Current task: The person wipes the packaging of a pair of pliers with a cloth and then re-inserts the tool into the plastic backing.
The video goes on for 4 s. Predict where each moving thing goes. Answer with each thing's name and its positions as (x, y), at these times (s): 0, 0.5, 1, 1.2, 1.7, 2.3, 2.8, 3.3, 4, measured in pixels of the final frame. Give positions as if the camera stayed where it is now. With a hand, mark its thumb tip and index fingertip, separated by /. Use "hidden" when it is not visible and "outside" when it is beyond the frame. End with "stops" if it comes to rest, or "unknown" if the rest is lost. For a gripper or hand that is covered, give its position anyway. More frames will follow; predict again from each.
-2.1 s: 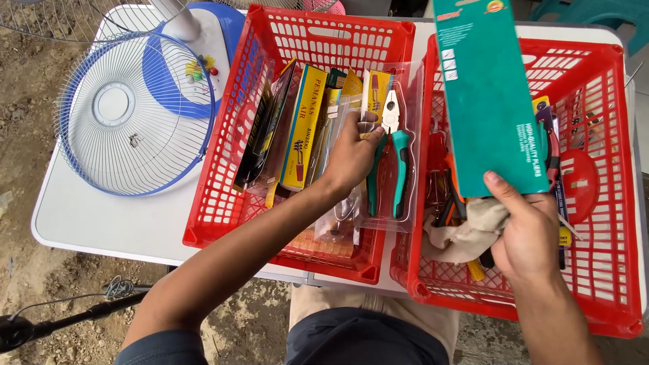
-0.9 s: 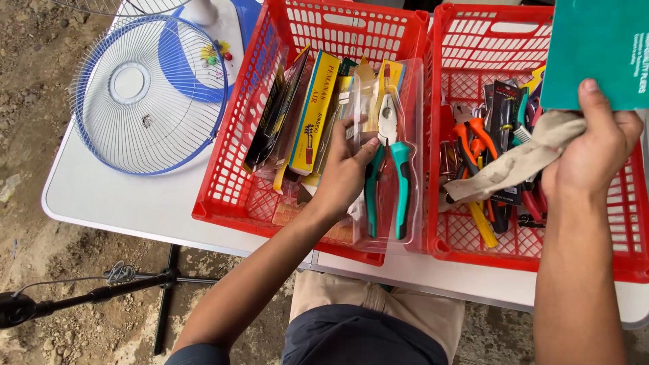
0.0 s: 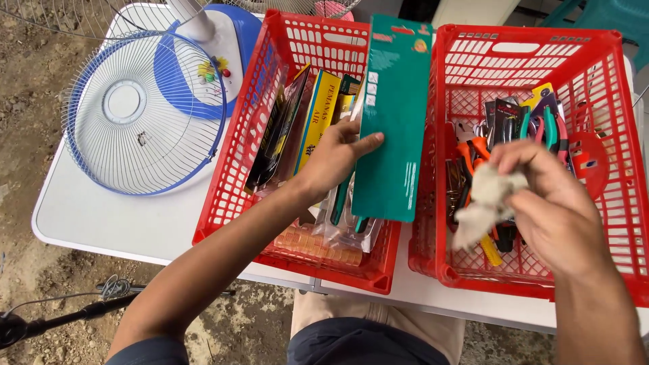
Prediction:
green and white backing card: (392, 117) (400, 162) (403, 164) (406, 183) (412, 130) (425, 124) (384, 132) (386, 158) (388, 168)
teal pliers in clear plastic blister: (348, 203) (345, 220) (346, 223) (348, 225) (355, 206) (375, 183) (396, 217) (414, 200) (419, 205)
beige wiping cloth: (487, 201) (421, 139) (433, 102) (403, 154) (459, 149) (459, 131) (388, 155) (420, 90) (421, 66)
left hand: (384, 133)/(380, 130) (396, 177)/(395, 162) (399, 179)/(394, 163) (398, 175)/(390, 161) (393, 150)/(401, 147) (398, 128)/(390, 131) (372, 145)/(377, 157) (367, 193)/(378, 197) (374, 202)/(381, 200)
right hand: (503, 211)/(496, 177) (430, 146)/(421, 141) (434, 116)/(433, 103) (413, 171)/(401, 165) (462, 117)/(451, 101) (427, 134)/(445, 139) (406, 164)/(391, 169) (425, 125)/(418, 115) (432, 107)/(418, 87)

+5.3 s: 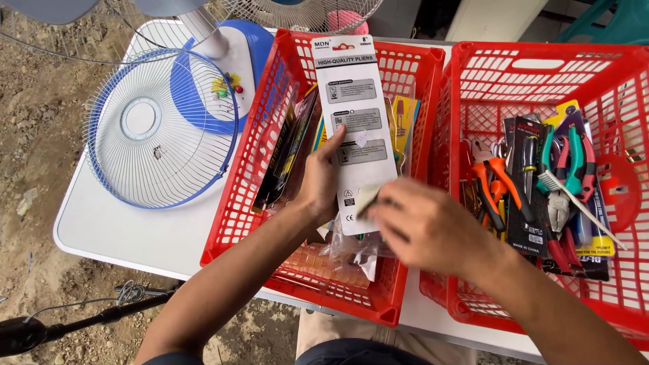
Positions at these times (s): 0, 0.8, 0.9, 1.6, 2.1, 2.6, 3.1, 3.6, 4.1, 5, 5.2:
green and white backing card: (356, 135) (383, 101) (386, 104) (387, 119) (399, 148) (395, 153) (407, 163) (392, 139) (380, 128) (372, 123) (388, 144)
teal pliers in clear plastic blister: (357, 241) (361, 172) (361, 175) (359, 225) (355, 234) (365, 223) (360, 231) (363, 221) (366, 234) (360, 230) (354, 243)
beige wiping cloth: (368, 200) (428, 218) (431, 221) (371, 193) (420, 122) (406, 145) (408, 134) (403, 185) (378, 199) (382, 213) (412, 146)
left hand: (342, 126)/(355, 128) (313, 109)/(353, 113) (335, 112)/(360, 114) (361, 139)/(368, 134) (375, 156)/(385, 150) (385, 168)/(388, 158) (389, 177)/(397, 162) (373, 162)/(386, 141) (361, 142)/(355, 131) (354, 136)/(352, 127) (367, 152)/(379, 140)
right hand: (376, 219)/(372, 223) (419, 176)/(427, 167) (413, 171)/(420, 167) (398, 207)/(373, 204) (427, 148)/(414, 124) (414, 166)/(401, 153) (416, 154)/(407, 140) (414, 188)/(409, 193) (388, 210)/(376, 208) (395, 213)/(386, 214) (414, 162)/(407, 153)

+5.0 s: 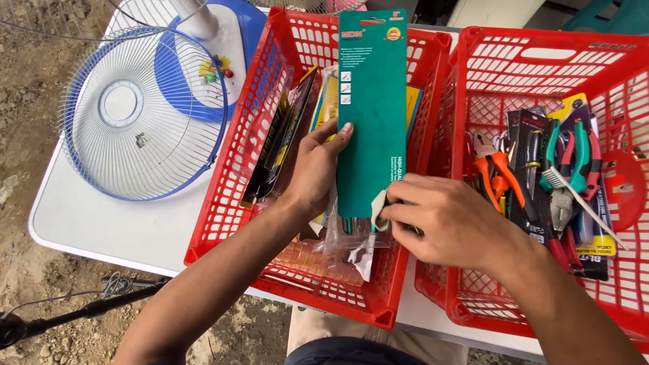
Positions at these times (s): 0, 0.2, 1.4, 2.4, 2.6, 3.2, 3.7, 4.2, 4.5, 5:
green and white backing card: (372, 114) (388, 136) (406, 185) (384, 177) (387, 174) (388, 162) (380, 152) (372, 143) (388, 171) (386, 188)
teal pliers in clear plastic blister: (357, 227) (350, 241) (347, 239) (367, 117) (368, 111) (357, 111) (351, 102) (362, 108) (369, 113) (371, 127)
beige wiping cloth: (380, 210) (414, 140) (450, 215) (417, 165) (450, 211) (368, 224) (380, 214) (381, 211) (452, 180) (450, 195)
left hand: (353, 127)/(350, 118) (366, 145)/(379, 132) (388, 195)/(390, 156) (375, 153)/(381, 143) (375, 150)/(380, 145) (374, 136)/(377, 132) (360, 130)/(370, 125) (351, 124)/(363, 121) (373, 144)/(383, 138) (378, 156)/(382, 145)
right hand: (394, 210)/(385, 211) (415, 157)/(408, 147) (422, 148)/(404, 141) (422, 183)/(412, 179) (437, 160)/(434, 156) (379, 236)/(375, 238) (393, 229)/(376, 230) (401, 223)/(385, 224) (451, 133)/(442, 108) (435, 142)/(426, 126)

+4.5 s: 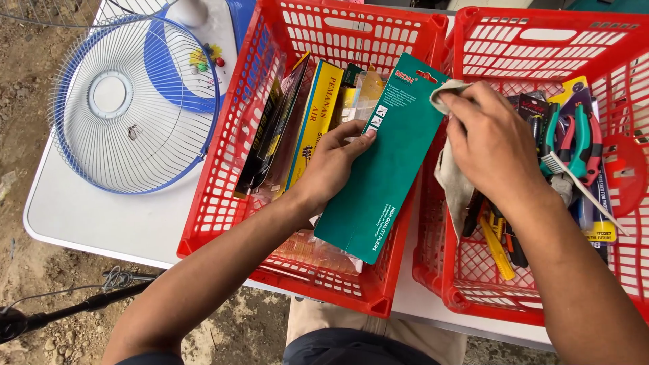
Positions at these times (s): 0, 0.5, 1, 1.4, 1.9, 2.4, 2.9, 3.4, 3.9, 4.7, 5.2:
green and white backing card: (385, 159) (384, 177) (385, 177) (383, 179) (385, 182) (405, 148) (390, 131) (362, 124) (346, 116) (377, 127) (369, 115)
teal pliers in clear plastic blister: (365, 99) (368, 115) (370, 116) (370, 116) (370, 117) (349, 202) (363, 185) (356, 239) (384, 155) (410, 235) (421, 125)
beige wiping cloth: (451, 167) (452, 184) (458, 185) (399, 148) (456, 184) (460, 182) (422, 137) (383, 198) (545, 162) (571, 178) (571, 178)
left hand: (370, 131)/(381, 126) (375, 144)/(380, 134) (375, 144)/(380, 135) (374, 142)/(380, 140) (379, 146)/(383, 140) (389, 135)/(380, 127) (384, 128)/(382, 131) (335, 118)/(346, 103) (322, 97)/(352, 93) (345, 105)/(389, 96) (334, 98)/(373, 73)
right hand: (449, 118)/(440, 93) (434, 129)/(425, 112) (439, 129)/(424, 116) (413, 163)/(400, 161) (437, 121)/(425, 106) (406, 118)/(412, 114) (394, 136)/(400, 143) (397, 203)/(387, 211) (570, 109)/(578, 98) (370, 198)/(410, 106) (388, 163)/(422, 94)

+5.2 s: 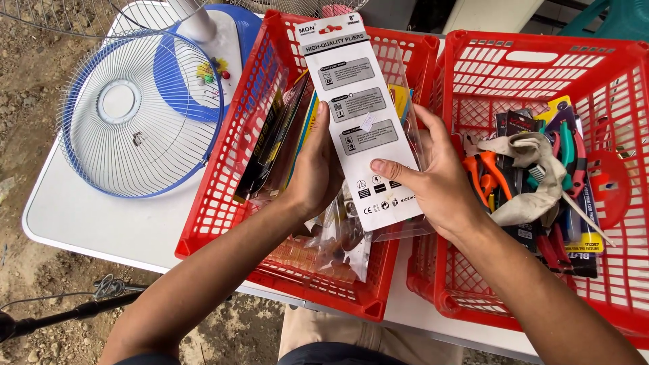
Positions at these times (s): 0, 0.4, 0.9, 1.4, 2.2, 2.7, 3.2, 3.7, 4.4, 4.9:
green and white backing card: (360, 122) (367, 117) (403, 156) (459, 111) (562, 86) (566, 90) (559, 92) (553, 73) (553, 75) (513, 67)
teal pliers in clear plastic blister: (409, 132) (362, 235) (336, 257) (363, 220) (375, 197) (375, 201) (378, 205) (375, 197) stops
left hand: (326, 103)/(364, 83) (326, 115)/(370, 123) (368, 136)/(395, 160) (355, 122)/(400, 167) (388, 172)/(419, 149) (393, 169)/(426, 155) (393, 172)/(420, 148) (385, 160)/(409, 133) (387, 160)/(406, 132) (385, 159)/(403, 131)
right hand: (378, 167)/(410, 104) (365, 172)/(387, 122) (431, 113)/(437, 98) (542, 56)/(532, 54) outside outside outside (573, 68)/(599, 27) (578, 65)/(598, 32) (491, 90)/(507, 54)

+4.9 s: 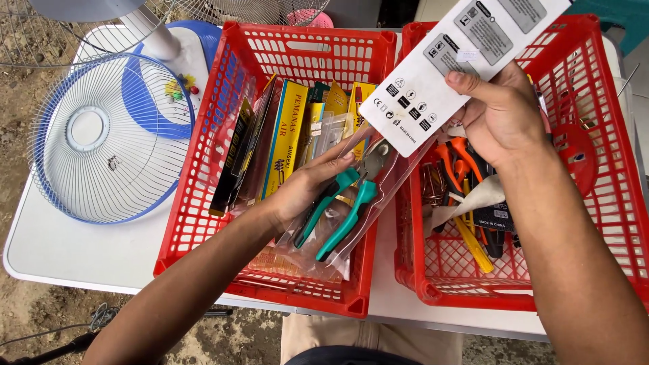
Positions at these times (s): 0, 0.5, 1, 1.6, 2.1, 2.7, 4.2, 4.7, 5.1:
green and white backing card: (467, 56) (479, 53) (480, 57) (467, 63) (462, 65) (459, 66) (449, 69) (457, 66) (455, 68)
teal pliers in clear plastic blister: (348, 198) (336, 195) (336, 199) (339, 202) (335, 201) (332, 207) (330, 212) (336, 210) (337, 207)
left hand: (353, 159)/(370, 129) (341, 161)/(362, 141) (347, 160)/(352, 132) (350, 165)/(359, 137) (349, 159)/(364, 135) (360, 204)/(374, 153) (367, 204)/(338, 197) (369, 195)/(344, 195) (356, 165)/(352, 187)
right hand: (449, 80)/(460, 44) (461, 72)/(480, 40) (467, 75)/(482, 47) (452, 84)/(468, 55) (448, 85)/(464, 55) (446, 85)/(457, 54) (437, 89)/(450, 58) (443, 87)/(460, 58) (441, 90)/(456, 58)

